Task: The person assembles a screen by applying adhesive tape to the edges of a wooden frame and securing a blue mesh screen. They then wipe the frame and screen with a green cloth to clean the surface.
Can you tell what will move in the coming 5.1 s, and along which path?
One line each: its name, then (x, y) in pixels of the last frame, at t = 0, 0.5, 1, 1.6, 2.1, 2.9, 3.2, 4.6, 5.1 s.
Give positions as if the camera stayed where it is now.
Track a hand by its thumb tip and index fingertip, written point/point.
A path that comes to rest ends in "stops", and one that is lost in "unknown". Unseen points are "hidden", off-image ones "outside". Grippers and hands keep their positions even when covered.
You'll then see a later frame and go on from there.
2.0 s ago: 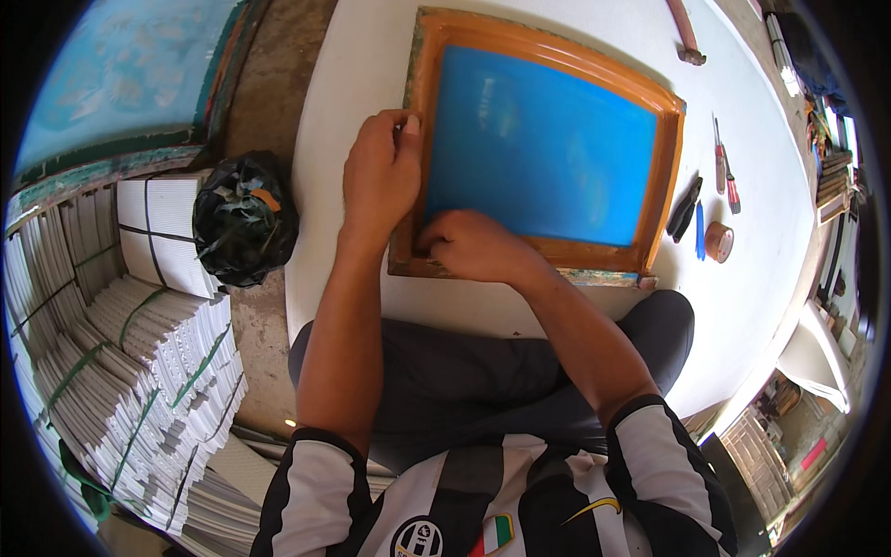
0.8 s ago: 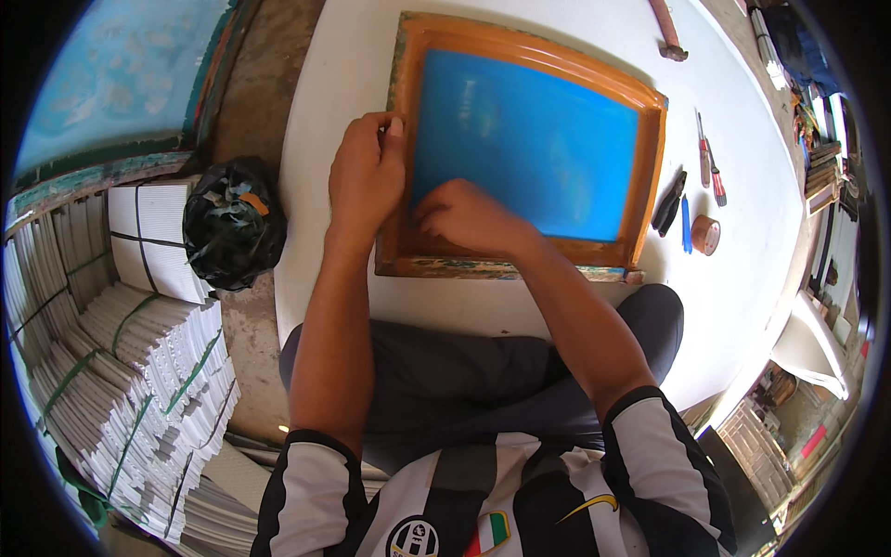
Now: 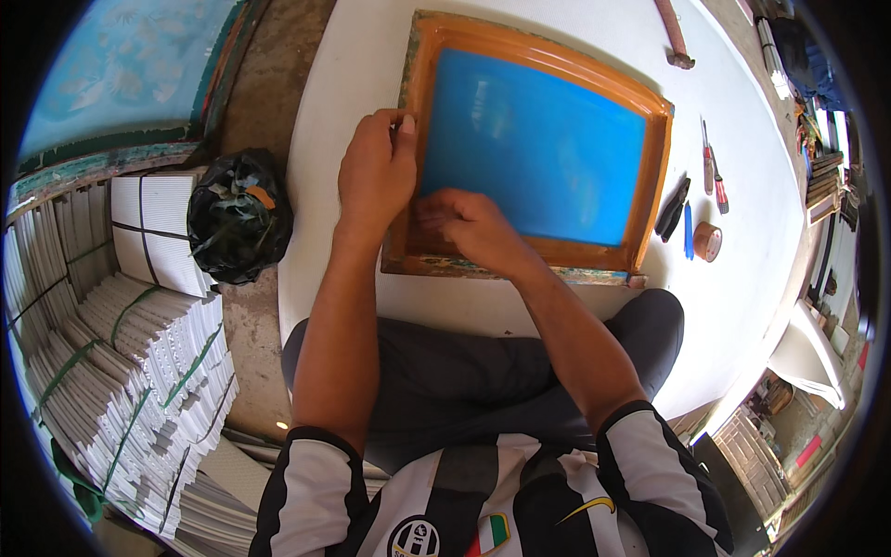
left hand: (410, 120)/(404, 121) (422, 141)/(405, 120) (416, 140)/(402, 120) (413, 140)/(397, 120) (409, 140)/(393, 120) (587, 298)/(590, 252) (583, 302)/(587, 252) (597, 294)/(601, 256) (603, 276)/(597, 247)
right hand: (448, 228)/(422, 209) (512, 238)/(499, 235) (552, 244)/(540, 245) (584, 245)/(575, 249) (603, 251)/(591, 254) (641, 190)/(642, 186) (635, 183)/(637, 184) stops

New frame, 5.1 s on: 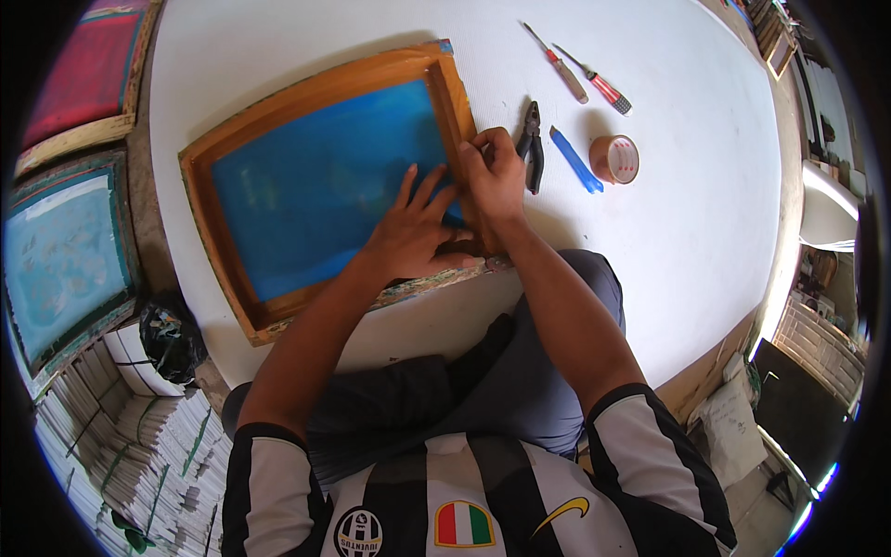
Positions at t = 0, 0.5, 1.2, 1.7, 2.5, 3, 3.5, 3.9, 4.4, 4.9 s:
left hand: (472, 267)/(464, 235) (459, 270)/(460, 235) (482, 281)/(475, 234) (473, 286)/(473, 256) (475, 284)/(476, 249) (412, 304)/(393, 254) (231, 258)/(238, 266) (232, 247)/(253, 273) (255, 261)/(247, 271) (254, 262)/(245, 273)
right hand: (466, 146)/(479, 148) (469, 145)/(480, 147) (467, 144)/(480, 146) (468, 145)/(481, 147) (467, 144)/(481, 146) (436, 179)/(445, 170) (435, 247)/(438, 243) (321, 282)/(328, 277) (358, 266)/(367, 262) (478, 229)/(481, 224)

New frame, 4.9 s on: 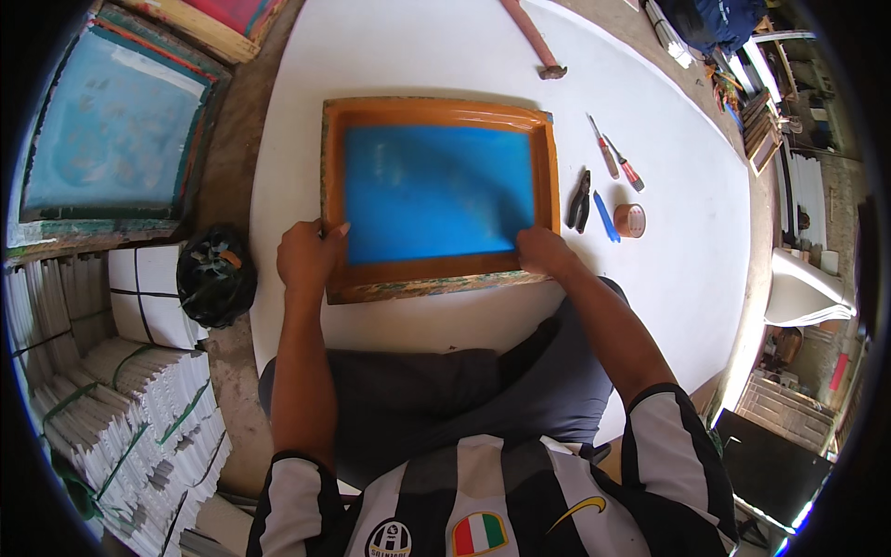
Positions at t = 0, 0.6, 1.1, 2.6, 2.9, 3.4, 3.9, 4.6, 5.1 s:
brown tape roll: (629, 220) (629, 220) (629, 220) (620, 209) (624, 255) (577, 372) (575, 390) (539, 351) (580, 338)
left hand: (347, 229)/(324, 239) (347, 222)/(329, 229) (343, 222)/(325, 234) (405, 241)/(384, 231) (563, 299)/(553, 264) (540, 349)/(535, 353) (555, 361)/(538, 364) (505, 346)/(504, 342) (530, 340)/(520, 316)
right hand: (529, 256)/(529, 255) (373, 266)/(379, 262) (386, 264)/(394, 266) (633, 205)/(623, 206) (647, 238)/(631, 238) (613, 362)/(622, 343) (603, 379)/(612, 364) (615, 283)/(603, 292) (580, 322)/(569, 322)

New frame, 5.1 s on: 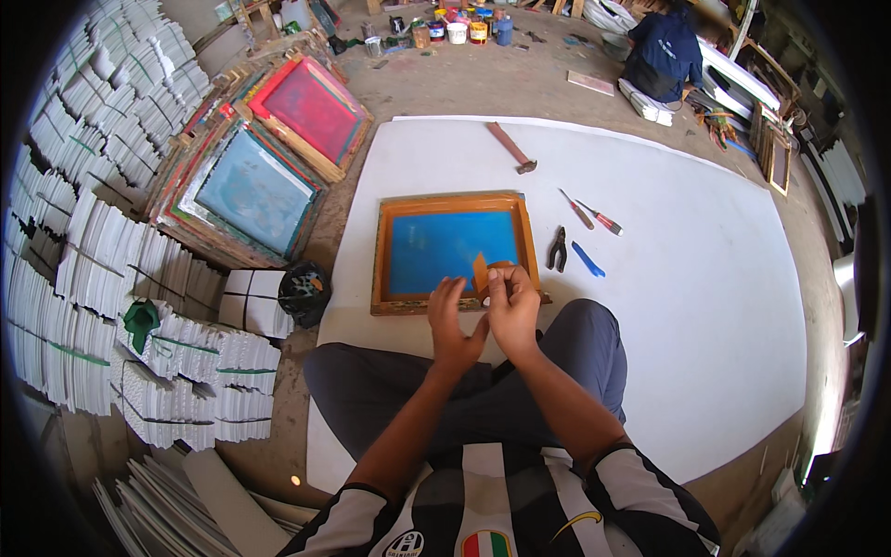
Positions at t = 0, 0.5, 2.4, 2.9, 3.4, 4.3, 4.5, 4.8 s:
brown tape roll: (496, 283) (467, 305) (543, 301) (543, 315) (542, 279) (563, 287) (560, 288) (564, 272)
left hand: (484, 312)/(461, 280) (468, 292)/(462, 283) (382, 299)/(383, 304) (385, 299)/(381, 307) (379, 285)/(374, 292) (393, 295)/(392, 297) (392, 295)/(392, 298) (376, 282)/(376, 287)
right hand: (493, 271)/(493, 279) (473, 278)/(474, 284) (544, 313)/(533, 287) (538, 315)/(541, 304) (538, 292)/(544, 270) (557, 306)/(558, 279) (558, 308)/(562, 280) (562, 289)/(562, 268)

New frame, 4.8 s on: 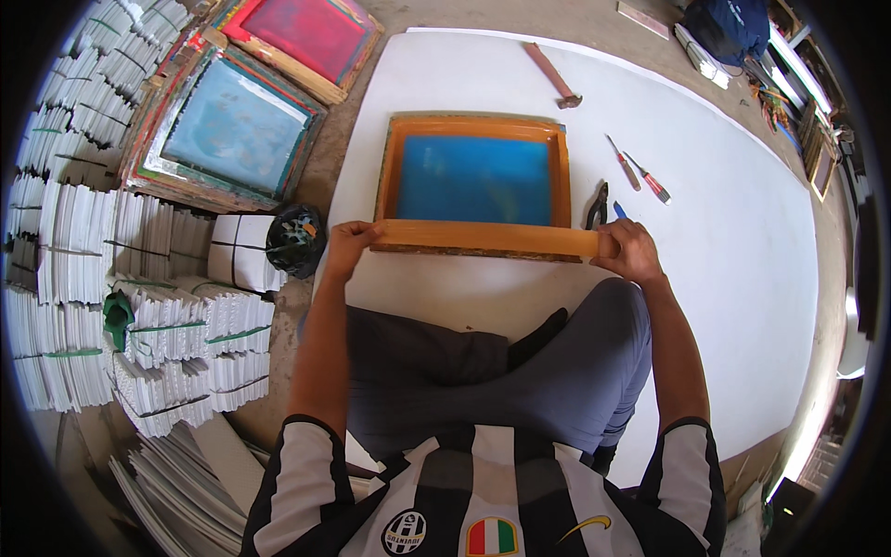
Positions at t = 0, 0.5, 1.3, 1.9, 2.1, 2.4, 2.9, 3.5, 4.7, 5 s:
brown tape roll: (607, 246) (602, 255) (594, 259) (589, 258) (586, 258) (600, 258) (600, 258) (600, 258) (603, 259) (634, 220)
blue utility knife: (620, 212) (620, 212) (620, 212) (620, 212) (620, 212) (620, 212) (631, 214) (573, 259) (607, 246) (637, 226)
strip of brown tape: hidden hidden hidden hidden hidden hidden hidden hidden (445, 238) (424, 225)
left hand: (379, 230)/(378, 234) (371, 221)/(371, 224) (384, 234)/(376, 237) (381, 239)/(375, 236) (382, 238)/(376, 235) (383, 236)/(376, 235) (382, 237)/(375, 239) (386, 236)/(380, 235) (361, 204)/(354, 202) (376, 166)/(370, 166)
right hand: (598, 260)/(602, 235) (591, 270)/(603, 242) (585, 273)/(589, 248) (577, 272)/(581, 241) (569, 277)/(571, 248) (596, 229)/(599, 217) (630, 226)/(634, 226) (577, 275)/(576, 251) (600, 259)/(609, 257) (626, 238)/(635, 230)

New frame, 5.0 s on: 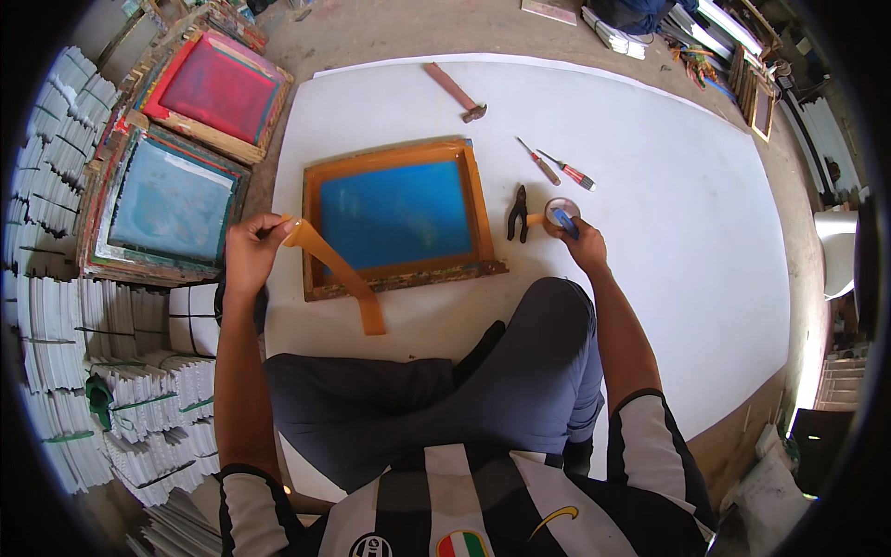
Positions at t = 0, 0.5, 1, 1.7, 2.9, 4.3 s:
blue utility knife: (565, 221) (541, 249) (555, 251) stops
strip of brown tape: (343, 270) (362, 242) (357, 265) (336, 257) (400, 260) (399, 276)
left hand: (289, 224)/(284, 224) (323, 203)/(316, 199) (324, 238)/(320, 230) (199, 225)/(201, 223) (309, 270)/(307, 269) (319, 286)/(319, 283)
right hand: (557, 235)/(566, 225) (535, 242)/(547, 230) (348, 225)/(330, 233) (453, 279)/(454, 275) (493, 244)/(498, 235) (491, 260)/(488, 257)

